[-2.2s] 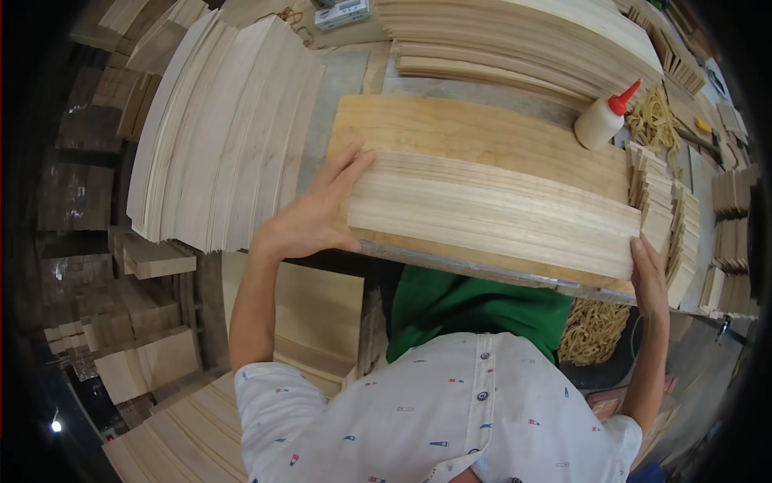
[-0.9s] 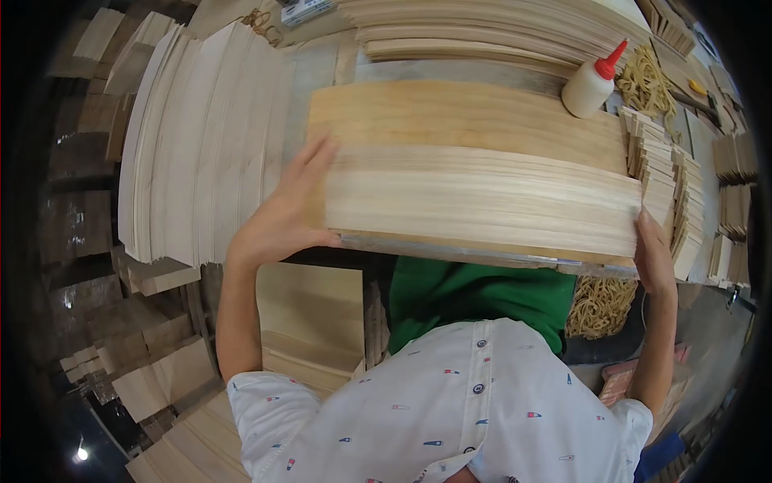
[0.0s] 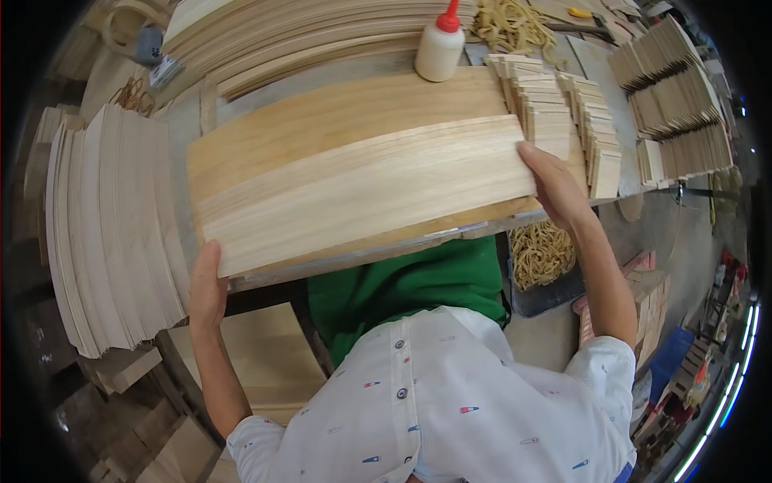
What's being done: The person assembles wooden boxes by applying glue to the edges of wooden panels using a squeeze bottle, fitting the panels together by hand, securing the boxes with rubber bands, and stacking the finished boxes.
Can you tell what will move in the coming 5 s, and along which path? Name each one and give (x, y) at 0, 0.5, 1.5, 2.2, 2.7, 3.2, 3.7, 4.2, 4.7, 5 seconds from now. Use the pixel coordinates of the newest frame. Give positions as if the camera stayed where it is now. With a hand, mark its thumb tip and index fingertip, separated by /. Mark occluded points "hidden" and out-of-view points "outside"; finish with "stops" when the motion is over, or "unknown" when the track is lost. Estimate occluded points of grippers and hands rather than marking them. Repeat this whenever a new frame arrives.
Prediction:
long wooden box: (368, 191) (373, 210) (374, 172) (364, 171) stops
yellow rubber band: hidden hidden hidden hidden (545, 3) (496, 154) (367, 191) (340, 157) (330, 124) (335, 129)
left hand: (209, 243)/(224, 231) (209, 268)/(216, 241) (256, 278)/(207, 173) (236, 248)/(183, 181) (192, 313)/(179, 295) (462, 185)/(441, 93) (206, 264)/(192, 228) (208, 216)/(206, 180) (197, 181)/(205, 179) (199, 186)/(209, 181)
right hand: (523, 145)/(504, 152) (541, 174)/(523, 158) (525, 205)/(523, 92) (542, 45)/(540, 30) outside (546, 152)/(530, 148) (551, 143)/(540, 116) (523, 119)/(509, 98) (514, 94)/(507, 104) (509, 102)/(498, 107)

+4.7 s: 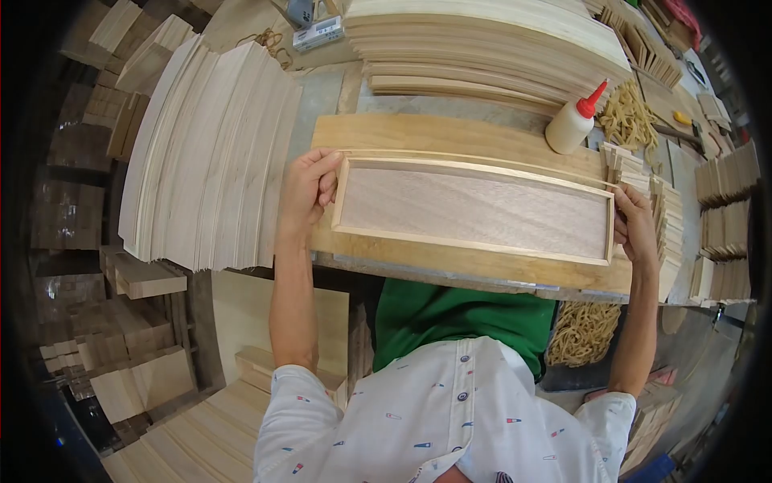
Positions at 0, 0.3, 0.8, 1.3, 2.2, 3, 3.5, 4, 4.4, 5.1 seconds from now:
long wooden box: (475, 209) (476, 209) (480, 213) (482, 212) (465, 263) (475, 226) stops
yellow rubber band: (476, 159) (478, 165) (514, 174) (521, 175) (483, 305) hidden hidden hidden hidden hidden
yellow rubber band: hidden hidden hidden hidden hidden hidden hidden hidden (635, 124) (670, 104)
left hand: (335, 154)/(344, 156) (335, 158)/(344, 159) (351, 213)/(341, 168) (379, 251)/(356, 148) (283, 244)/(300, 223) (383, 272)/(346, 177) (381, 272)/(336, 172) (290, 293)/(275, 234) (281, 290)/(274, 242) (264, 272)/(266, 247)
right hand: (617, 188)/(610, 195) (611, 193)/(602, 194) (615, 217)/(612, 194) (605, 219)/(606, 192) (616, 276)/(601, 252) unknown

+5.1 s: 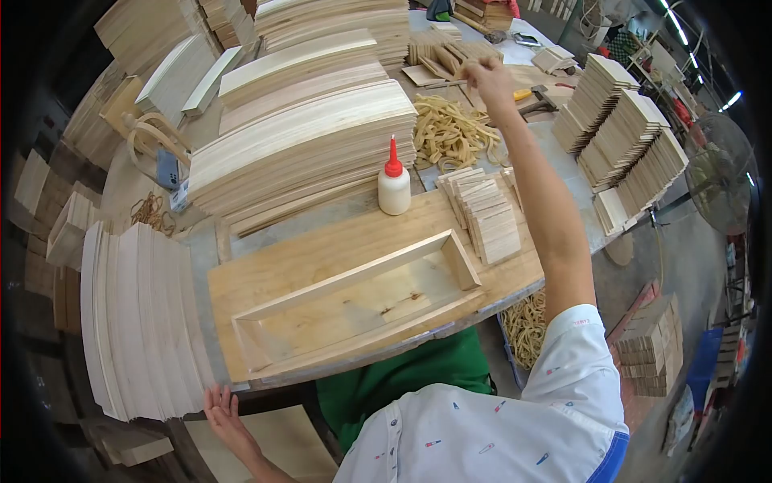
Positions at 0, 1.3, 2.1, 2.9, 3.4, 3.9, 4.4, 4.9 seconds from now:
yellow rubber band: (475, 103) (356, 297) (319, 277) hidden hidden hidden hidden hidden
left hand: (211, 407)/(207, 388) (236, 355)/(223, 328) (226, 316)/(236, 310) (267, 379)/(229, 313) (277, 375)/(237, 308) (274, 370)/(251, 301) (247, 372)/(222, 357) (273, 360)/(300, 317)
right hand: (465, 64)/(466, 67) (464, 245)/(459, 223) (455, 219)/(452, 230) (465, 288)/(456, 215) (467, 304)/(432, 231) (460, 300)/(419, 239) (439, 302)/(388, 239) (439, 298)/(385, 239)

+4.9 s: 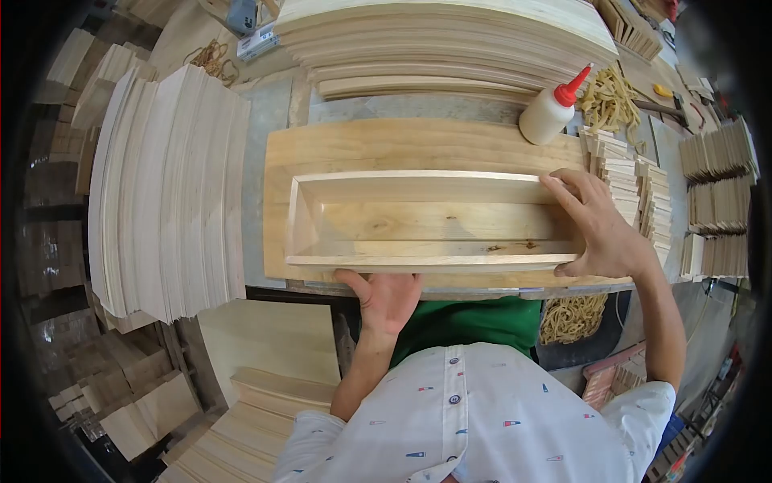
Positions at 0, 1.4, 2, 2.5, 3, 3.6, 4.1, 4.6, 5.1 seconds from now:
long wooden box: (434, 221) (449, 231) (452, 227) (447, 227) (450, 223) (455, 222) (450, 215) (445, 212) (451, 215)
left hand: (337, 275)/(384, 222) (342, 280)/(320, 190) (302, 191)/(305, 193) (301, 202)/(301, 190) (300, 267)/(293, 222) (296, 194)/(305, 186) (301, 197)/(308, 193) (312, 227)/(297, 197) (306, 230)/(292, 200)
right hand: (564, 270)/(544, 176) (578, 286)/(577, 199) (602, 212)/(597, 191) (599, 204)/(590, 193) (602, 205)/(591, 195) (608, 203)/(596, 196) (604, 209)/(594, 201) (362, 172)/(372, 169) (297, 190)/(314, 194)

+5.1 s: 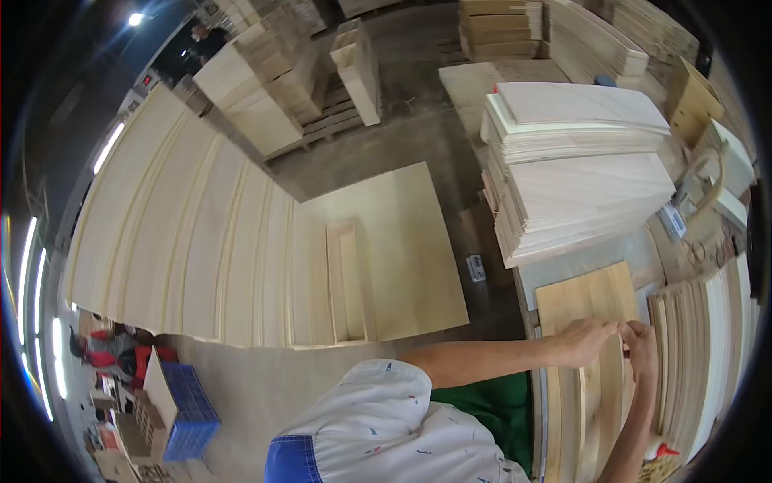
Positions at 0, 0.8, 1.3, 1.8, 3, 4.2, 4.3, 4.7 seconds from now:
long wooden box: (591, 417) (585, 421) (468, 354) (371, 287) (359, 275) (399, 290) stops
thin wooden panels: hidden hidden hidden hidden hidden (677, 391) (626, 401) (579, 410)
left hand: (598, 337)/(613, 321) (606, 345)/(604, 329) (480, 416)/(491, 382) (408, 297)/(404, 296) (360, 282)/(342, 271) (681, 331)/(691, 292) (624, 343)/(636, 308) (556, 373)/(574, 344)
right hand: (621, 324)/(614, 332) (613, 465)/(622, 454) (549, 407)/(565, 377) (422, 348)/(423, 328) (490, 400)/(494, 385) unknown

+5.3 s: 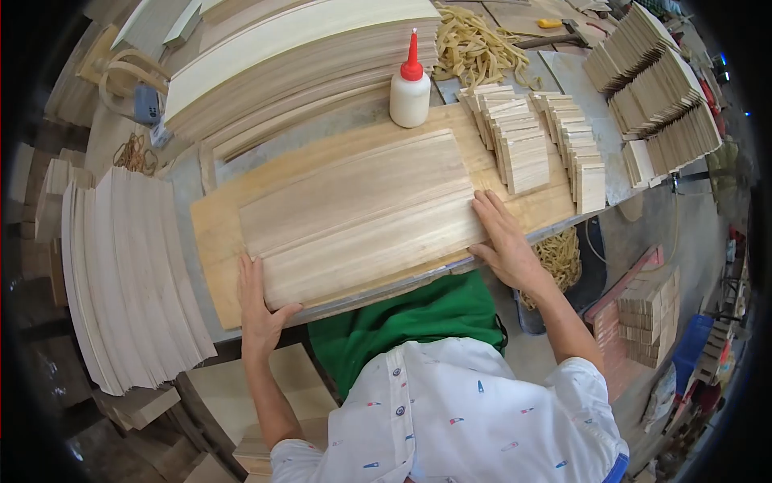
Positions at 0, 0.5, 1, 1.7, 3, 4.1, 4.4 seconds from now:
glue bottle with red nozzle: (410, 95) (410, 95) (404, 103) (397, 188) (250, 163) (508, 101) (501, 122)
left hand: (299, 309)/(257, 259) (274, 291)/(231, 261) (306, 292)/(275, 264) (400, 258)/(345, 197) unknown
right hand: (477, 248)/(477, 199) (428, 128)/(451, 88) (390, 132)/(402, 87) (425, 194)/(404, 171) (240, 180)/(255, 139) (504, 106)/(516, 83) (513, 124)/(507, 105)

